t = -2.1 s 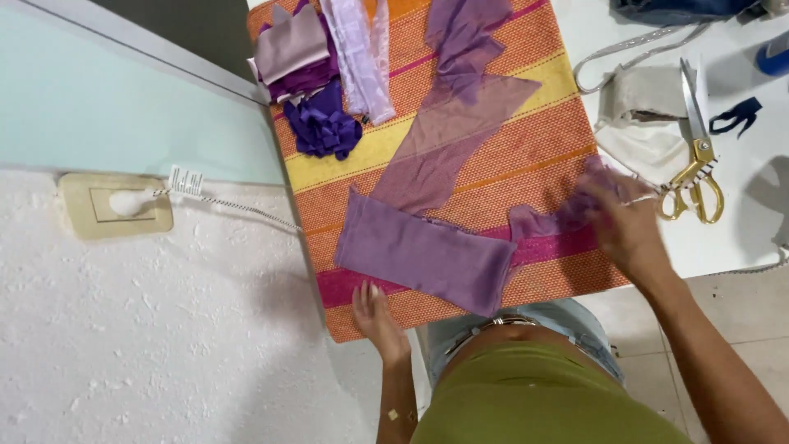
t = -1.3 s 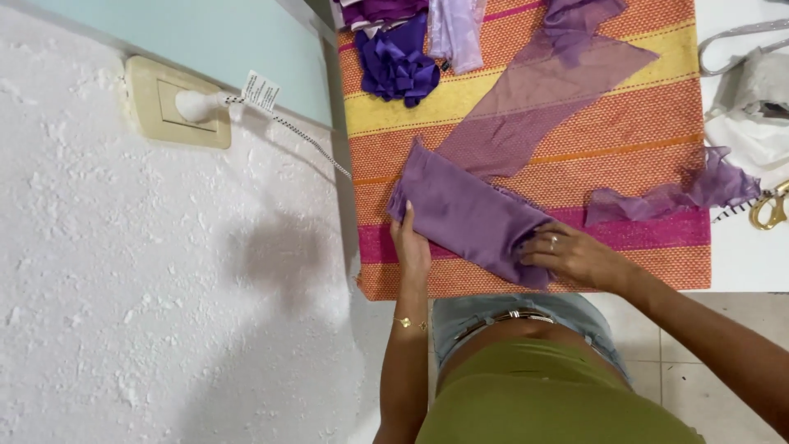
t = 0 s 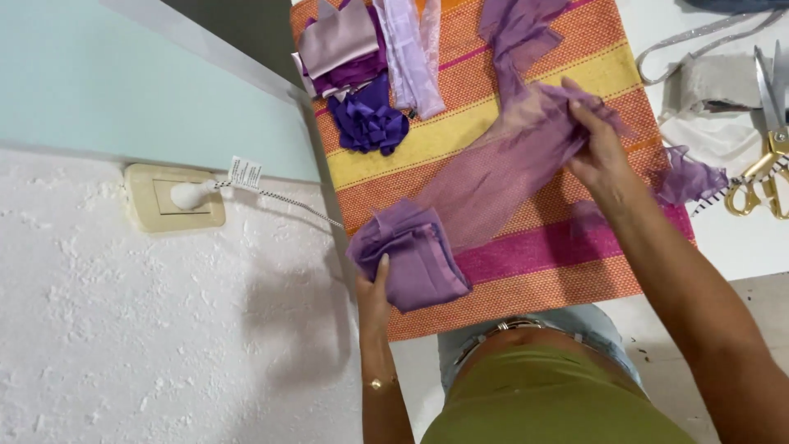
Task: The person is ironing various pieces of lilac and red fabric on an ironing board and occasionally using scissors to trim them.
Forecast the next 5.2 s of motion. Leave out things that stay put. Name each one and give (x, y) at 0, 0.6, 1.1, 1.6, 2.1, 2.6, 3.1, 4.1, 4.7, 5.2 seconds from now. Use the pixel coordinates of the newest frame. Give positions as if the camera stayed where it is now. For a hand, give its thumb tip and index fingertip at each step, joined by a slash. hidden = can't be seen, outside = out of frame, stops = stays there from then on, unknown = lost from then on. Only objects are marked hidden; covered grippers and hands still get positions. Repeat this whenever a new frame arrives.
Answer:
purple satin fabric piece: (411, 257) (408, 268) (399, 272) (399, 270) (376, 277) (376, 277) (376, 277) (463, 199) (531, 185) (534, 180)
wide sheer mauve fabric piece: (508, 166) (503, 199) (503, 199) (503, 199) (503, 199) (503, 199) (503, 199) (503, 199) (461, 205) (466, 193)
white and magenta iron: hidden hidden outside (747, 231) (431, 219) (508, 194) (527, 196) outside outside outside
left hand: (385, 255)/(381, 246) (380, 260)/(365, 248) (374, 275)/(341, 278) (388, 275)/(357, 267) (412, 250)/(398, 226) (413, 250)/(397, 225) (407, 255)/(377, 236) (506, 206)/(475, 182) (500, 207)/(454, 212) (503, 181)/(492, 185)
right hand: (569, 106)/(564, 86) (670, 219)/(688, 210) outside (702, 230)/(711, 233) (421, 221)/(444, 228) (494, 178)/(514, 206) (517, 186)/(530, 197) outside outside outside

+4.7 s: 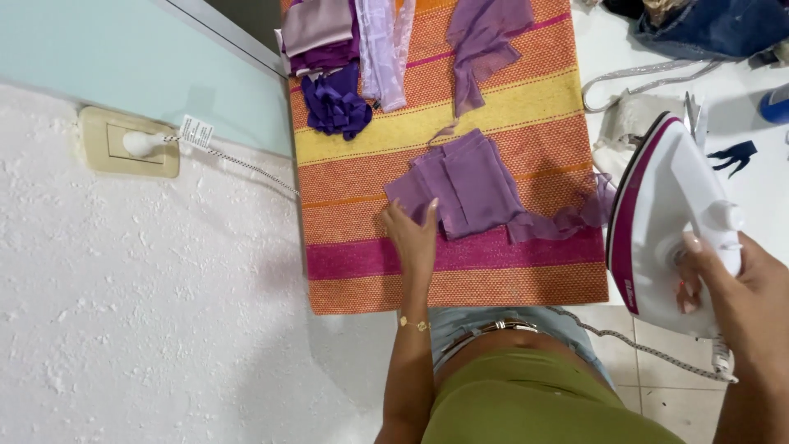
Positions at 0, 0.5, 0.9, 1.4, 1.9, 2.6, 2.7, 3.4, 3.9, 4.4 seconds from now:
purple satin fabric piece: (466, 185) (473, 182) (465, 163) (468, 171) (476, 179) outside outside outside stops
wide sheer mauve fabric piece: (404, 195) (414, 185) (494, 202) (496, 209) hidden hidden hidden hidden hidden hidden
long sheer mauve fabric strip: (483, 43) (483, 43) (483, 43) (483, 43) (483, 43) (483, 43) (483, 43) (503, 33) (518, 65) (450, 201)
white and magenta iron: (672, 228) (667, 256) (687, 257) (659, 251) (660, 257) (676, 276) (688, 270) (674, 287) (690, 310) (599, 286)
left hand: (434, 202)/(397, 200) (446, 178)/(437, 181) (432, 164)/(432, 153) (442, 180)/(445, 166) (437, 200)/(436, 197) outside outside outside (418, 31)/(440, 23) (349, 232)/(359, 236)
right hand: (691, 244)/(686, 261) (689, 260)/(702, 301) (707, 262)/(710, 303) (678, 256)/(675, 295) (678, 259)/(679, 300) (686, 275)/(670, 295) (691, 257)/(677, 274) (683, 306)/(665, 325) (705, 324)/(691, 362) (604, 293)/(614, 325)

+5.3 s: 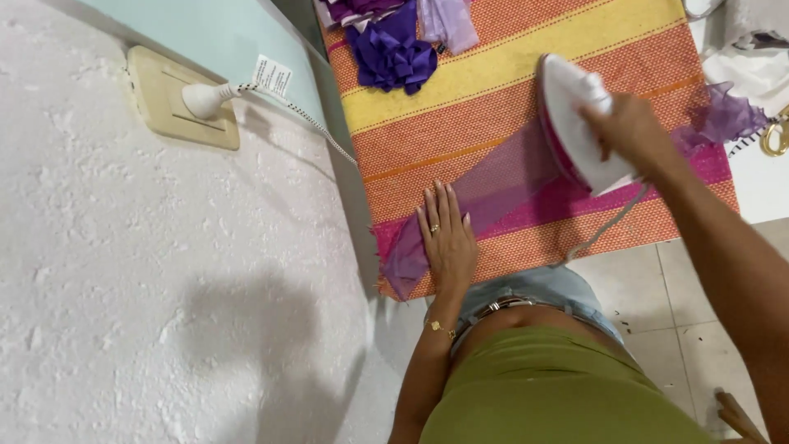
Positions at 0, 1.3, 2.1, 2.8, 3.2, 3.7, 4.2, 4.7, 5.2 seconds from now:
long sheer mauve fabric strip: (499, 183) (563, 153) (602, 117) (566, 152) (600, 110) (592, 119) (592, 119) (608, 111) (542, 127)
white and magenta iron: (583, 126) outside (637, 119) (622, 117) (566, 163) (488, 227) (487, 240) (620, 221) (641, 214)
left hand: (465, 213)/(449, 186) (624, 89)/(630, 82) (508, 194)/(481, 170) (459, 222)/(442, 213) (472, 231)/(466, 223) (417, 241)/(399, 225) (396, 230)/(388, 220) (444, 191)/(436, 188) (412, 193)/(402, 189)
right hand: (573, 113)/(589, 140) outside (626, 115)/(641, 139) (603, 111)/(620, 145) (557, 160)/(578, 179) (478, 227)/(499, 230) (477, 250)/(496, 242) (628, 251)/(625, 223) (497, 199)/(479, 189)

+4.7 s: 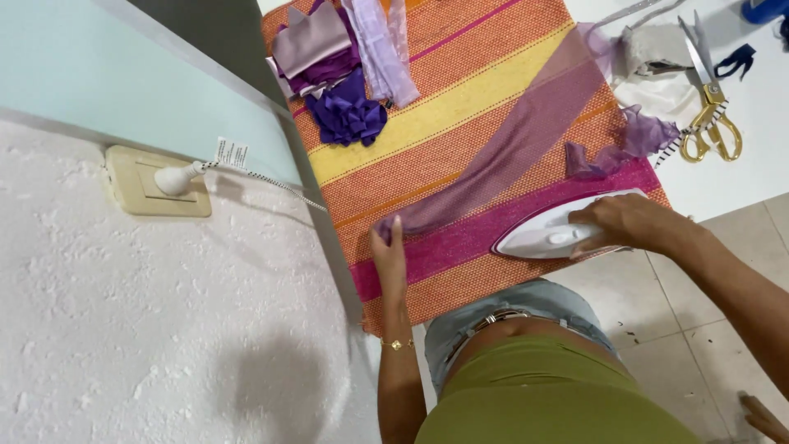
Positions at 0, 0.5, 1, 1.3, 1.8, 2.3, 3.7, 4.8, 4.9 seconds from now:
long sheer mauve fabric strip: (524, 136) (466, 157) (481, 147) (493, 142) (503, 134) (503, 132) outside outside outside
white and magenta iron: (567, 229) (579, 221) (579, 221) (579, 221) (579, 221) (579, 221) (585, 221) outside outside
left hand: (399, 222)/(395, 220) (368, 227)/(360, 224) (433, 182)/(412, 168) (435, 191)/(419, 192) (463, 169)/(442, 175) (452, 165)/(442, 173) outside (611, 142)/(588, 87) (643, 154)/(619, 93)
right hand: (578, 257)/(572, 231) (436, 223)/(425, 216) (513, 118)/(508, 110) (568, 96)/(563, 85) (549, 100)/(547, 81) (565, 97)/(559, 68) (661, 213)/(646, 199) outside outside

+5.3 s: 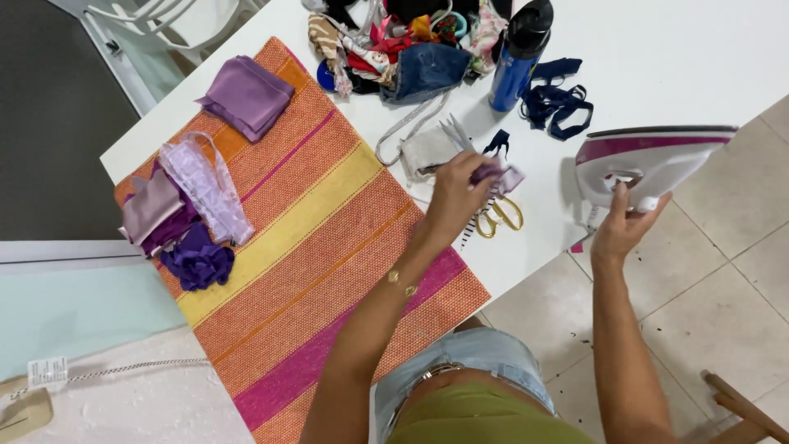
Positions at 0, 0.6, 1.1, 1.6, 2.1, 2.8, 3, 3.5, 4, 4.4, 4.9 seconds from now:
purple satin fabric piece: (245, 100) (245, 100) (245, 100) (245, 100) (225, 102) (89, 132) (125, 167) (138, 152) stops
long sheer mauve fabric strip: (251, 95) (251, 95) (251, 95) (251, 95) (235, 92) (95, 117) (129, 155) (142, 149) stops
crumpled sheer lilac scrap: (497, 176) (607, 62) (578, 97) stops
white and magenta iron: (644, 164) (628, 177) (614, 180) stops
pale lavender fabric strips: (207, 187) (207, 187) (207, 187) (207, 187) (207, 187) (207, 187) (207, 187) (207, 187) (198, 175) (102, 150) (153, 164)
left hand: (496, 181)/(499, 166) (561, 83)/(592, 53) (355, 266)/(351, 248) (248, 275)/(209, 270) (243, 204)/(228, 168) (233, 196)/(205, 173) (231, 200)/(208, 182) (205, 202)/(183, 192) (216, 206)/(182, 202) (187, 208)/(172, 199) (198, 201)/(177, 193)
right hand: (622, 183)/(658, 170) (600, 198)/(635, 187) (418, 252)/(413, 247) (467, 178)/(457, 156) (257, 110)/(273, 114) (78, 121)/(94, 111) (121, 148)/(137, 132) (212, 150)/(241, 148) (214, 192)/(226, 185) (104, 161)/(121, 155) (158, 172)/(137, 150)

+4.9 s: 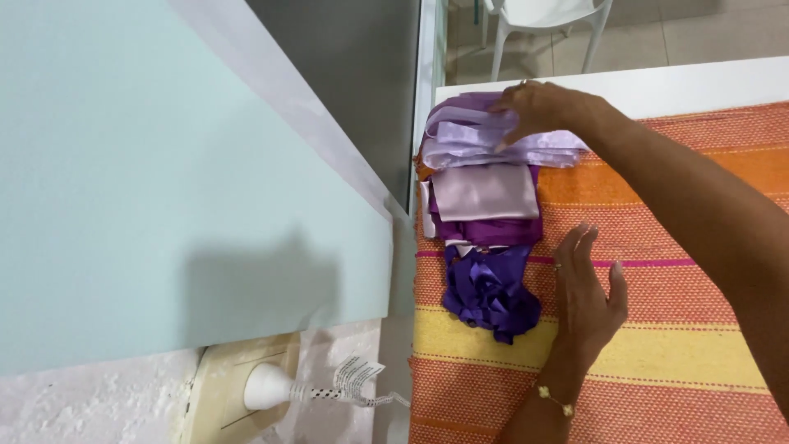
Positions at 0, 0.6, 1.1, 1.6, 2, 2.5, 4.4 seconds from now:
pale lavender fabric strips: (493, 138) (507, 148) stops
left hand: (616, 261)/(596, 231) (647, 274)/(655, 257) (687, 325)/(676, 278) outside outside outside outside
right hand: (499, 152)/(486, 111) outside/(773, 418) outside unknown

